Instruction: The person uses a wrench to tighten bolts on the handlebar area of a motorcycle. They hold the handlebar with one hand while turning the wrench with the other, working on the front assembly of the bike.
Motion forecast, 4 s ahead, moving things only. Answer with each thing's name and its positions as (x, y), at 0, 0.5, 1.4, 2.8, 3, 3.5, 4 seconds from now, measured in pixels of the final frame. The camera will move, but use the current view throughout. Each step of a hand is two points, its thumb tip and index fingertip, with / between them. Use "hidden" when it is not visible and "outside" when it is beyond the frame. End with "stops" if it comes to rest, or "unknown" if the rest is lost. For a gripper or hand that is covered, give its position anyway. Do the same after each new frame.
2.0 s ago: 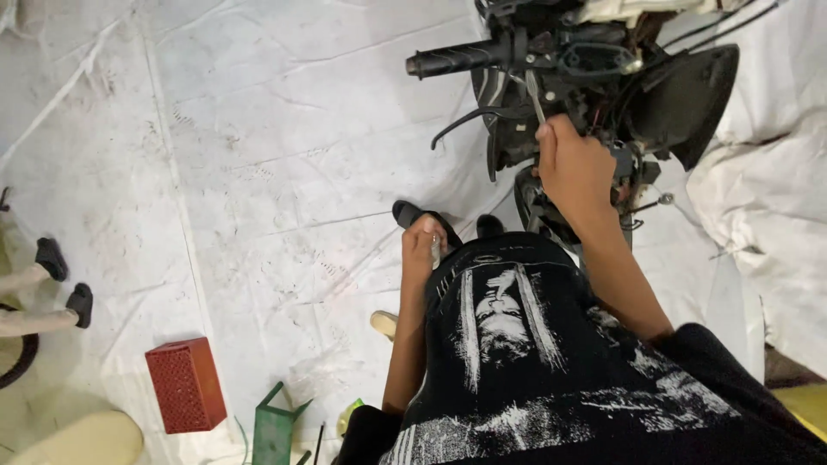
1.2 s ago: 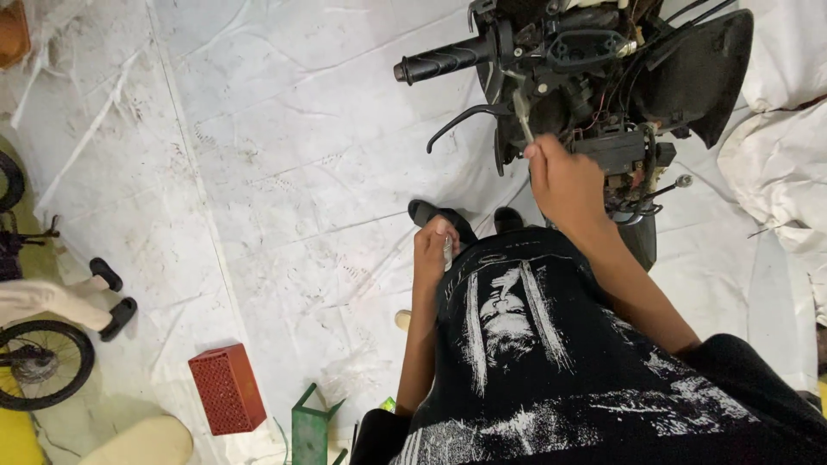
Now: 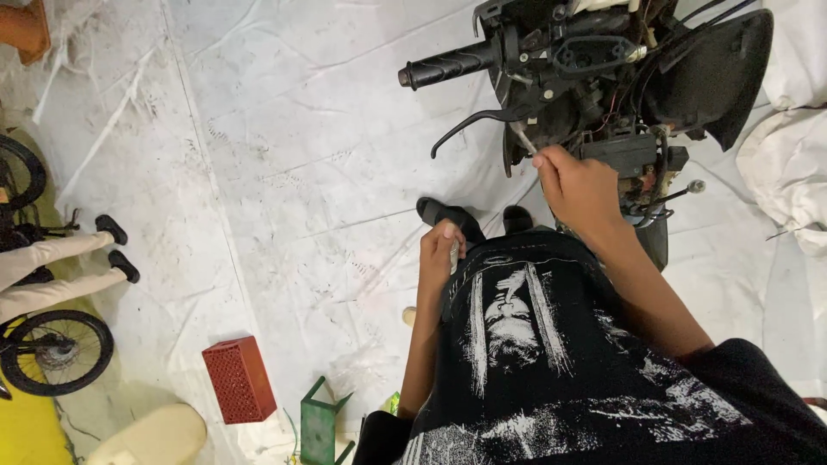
clear toothbrush-like tool: (529, 146) (513, 139) (538, 46) (555, 41) (562, 18) (552, 32) (544, 46)
small clear spray bottle with gold top: (454, 254) (458, 255) (461, 237) stops
left hand: (450, 225)/(461, 243) (455, 227)/(465, 245) (455, 211)/(467, 225) stops
right hand: (537, 159)/(542, 163) (523, 159)/(528, 160) (554, 23)/(577, 4) (554, 13)/outside outside (546, 11)/outside (540, 18)/(550, 0)

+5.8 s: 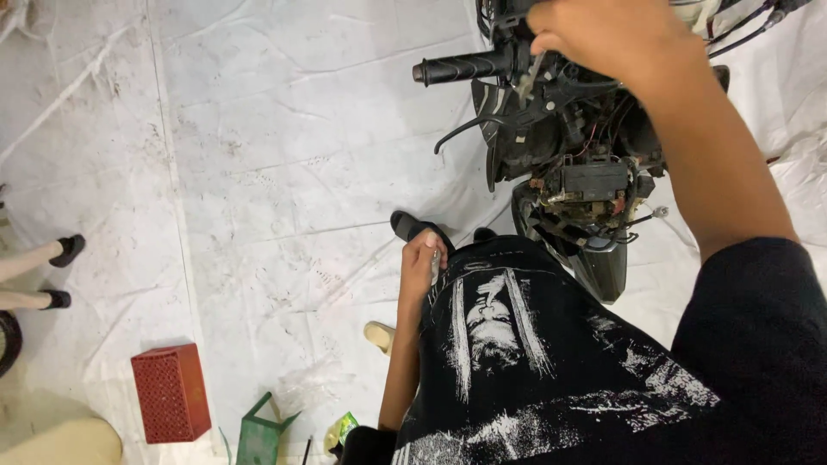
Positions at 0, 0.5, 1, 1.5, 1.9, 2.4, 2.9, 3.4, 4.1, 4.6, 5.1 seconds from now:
clear toothbrush-like tool: (535, 67) (521, 70) (549, 60) (539, 66) (519, 76) (519, 70) (547, 68) (563, 130) (570, 213) (562, 131) (536, 131)
small clear spray bottle with gold top: (435, 264) (433, 263) (432, 264) (435, 268) (436, 269) (434, 268) (438, 272) (466, 191) (484, 170) (452, 165) (442, 140)
left hand: (433, 236)/(442, 252) (429, 233)/(440, 249) (424, 234)/(440, 250) (431, 239)/(443, 255) (432, 239)/(443, 255) (431, 239)/(443, 255) (434, 241)/(445, 257) (468, 181)/(475, 199) (486, 139)/(493, 173) (489, 171)/(472, 174) (455, 138)/(455, 128)
right hand: (541, 39)/(553, 30) (528, 48)/(544, 31) (547, 44)/(558, 37) (540, 48)/(557, 33) (533, 51)/(549, 41) (528, 55)/(551, 47) (550, 56)/(574, 52) (572, 106)/(594, 102) (591, 216)/(579, 222) (563, 166)/(559, 169) (544, 155)/(530, 175)

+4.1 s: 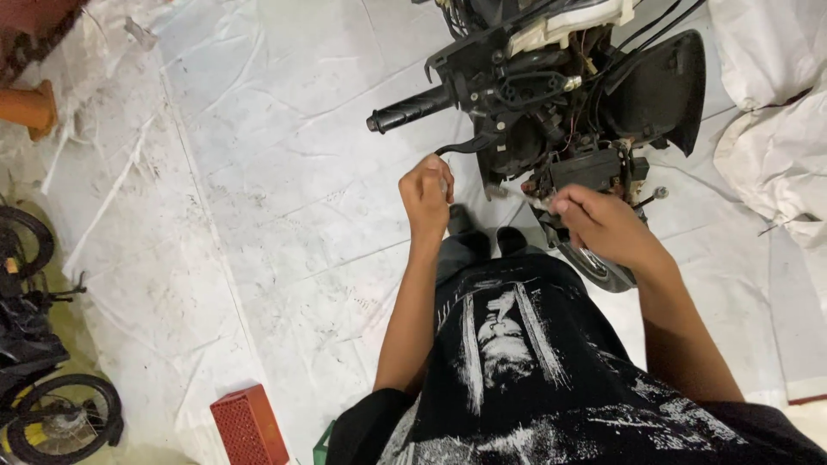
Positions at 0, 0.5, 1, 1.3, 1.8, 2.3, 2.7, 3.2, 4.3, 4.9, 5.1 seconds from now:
clear toothbrush-like tool: (543, 205) (513, 129) (491, 133) (488, 132) (488, 160) (484, 142) (480, 143) (469, 131) (476, 135) (486, 123) (479, 113)
small clear spray bottle with gold top: (442, 187) (411, 190) (404, 165) (413, 165) (413, 164) (408, 162) (407, 159) (403, 162) (350, 280) (289, 216) (358, 142)
left hand: (435, 159)/(452, 188) (443, 189)/(433, 193) (415, 160)/(412, 151) (425, 158)/(421, 160) (428, 149)/(421, 158) (423, 148)/(418, 156) (423, 146)/(419, 153) (424, 153)/(421, 155) (394, 248)/(389, 256) (239, 236)/(281, 240) (379, 141)/(390, 147)
right hand: (563, 204)/(554, 211) (521, 164)/(520, 166) (502, 156)/(496, 176) (500, 153)/(492, 177) (495, 170)/(498, 192) (490, 157)/(496, 184) (484, 154)/(489, 188) (479, 144)/(475, 126) (488, 156)/(471, 128) (486, 152)/(479, 118) (486, 146)/(476, 110)

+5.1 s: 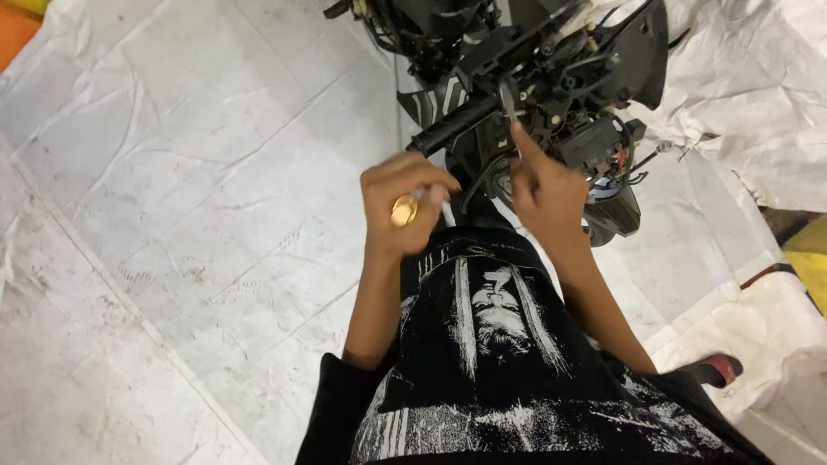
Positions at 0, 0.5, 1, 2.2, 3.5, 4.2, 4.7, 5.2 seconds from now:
clear toothbrush-like tool: (514, 123) (511, 126) (515, 133) (519, 146) (531, 137) (532, 152) (540, 144) (538, 142)
small clear spray bottle with gold top: (413, 205) (455, 171) (448, 179) (447, 187) (444, 187) (450, 191) stops
left hand: (444, 199)/(458, 202) (466, 170)/(465, 170) (466, 172)/(464, 171) (462, 174)/(458, 176) (456, 174)/(454, 177) (464, 178)/(464, 179) (467, 181)/(468, 182) (467, 182)/(470, 184)
right hand: (528, 158)/(513, 121) (524, 158)/(514, 124) (529, 161)/(517, 130) (529, 171)/(519, 142) (548, 167)/(537, 141) (540, 183)/(537, 150) stops

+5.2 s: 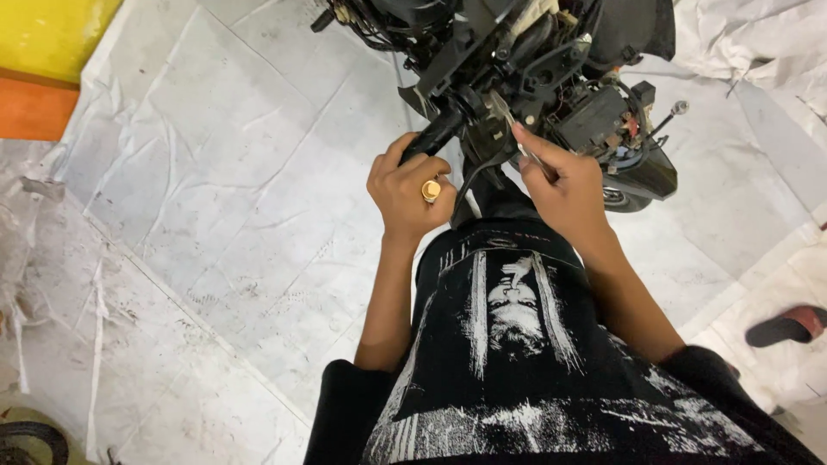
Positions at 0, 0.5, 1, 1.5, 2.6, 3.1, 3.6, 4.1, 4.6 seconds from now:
clear toothbrush-like tool: (513, 124) (513, 127) (518, 133) (518, 137) (515, 140) (505, 141) (506, 145) (487, 153) (491, 142)
right hand: (530, 167)/(517, 133) (529, 163)/(517, 128) (529, 170)/(520, 136) (529, 174)/(522, 139) (526, 175)/(516, 138) (520, 175)/(504, 140) (523, 176)/(508, 151) (513, 184)/(491, 160) (520, 174)/(501, 156)

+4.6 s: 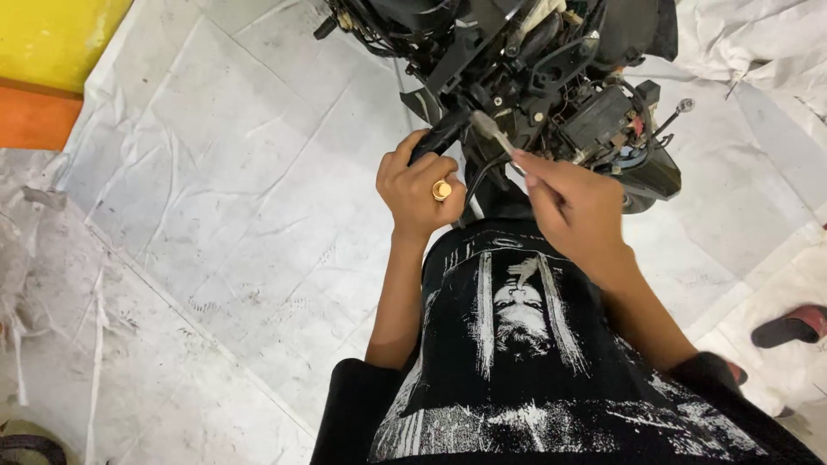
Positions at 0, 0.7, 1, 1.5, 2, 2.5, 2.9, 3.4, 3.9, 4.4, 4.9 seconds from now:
clear toothbrush-like tool: (503, 141) (497, 130) (492, 124) (492, 126) (484, 123) (496, 128) (491, 124) (502, 143) (489, 143) (493, 147) (502, 146)
small clear spray bottle with gold top: (442, 190) (444, 190) (443, 191) (444, 196) (445, 194) (450, 196) (451, 203) stops
left hand: (454, 176)/(453, 178) (456, 177)/(455, 179) (455, 177)/(456, 177) (453, 179)/(454, 182) (455, 179)/(452, 183) (455, 182)/(451, 187) (454, 187)/(450, 193) (455, 192)/(452, 198) (456, 195)/(452, 199) (452, 194)/(450, 198) (451, 191)/(447, 196)
right hand: (531, 173)/(513, 155) (523, 156)/(503, 142) (516, 139)/(507, 140) (519, 147)/(500, 139) (515, 143)/(499, 137) (520, 150)/(503, 139) (515, 140)/(498, 132) (522, 163)/(508, 155) (513, 164)/(495, 154) (516, 166)/(499, 156) (525, 166)/(507, 155)

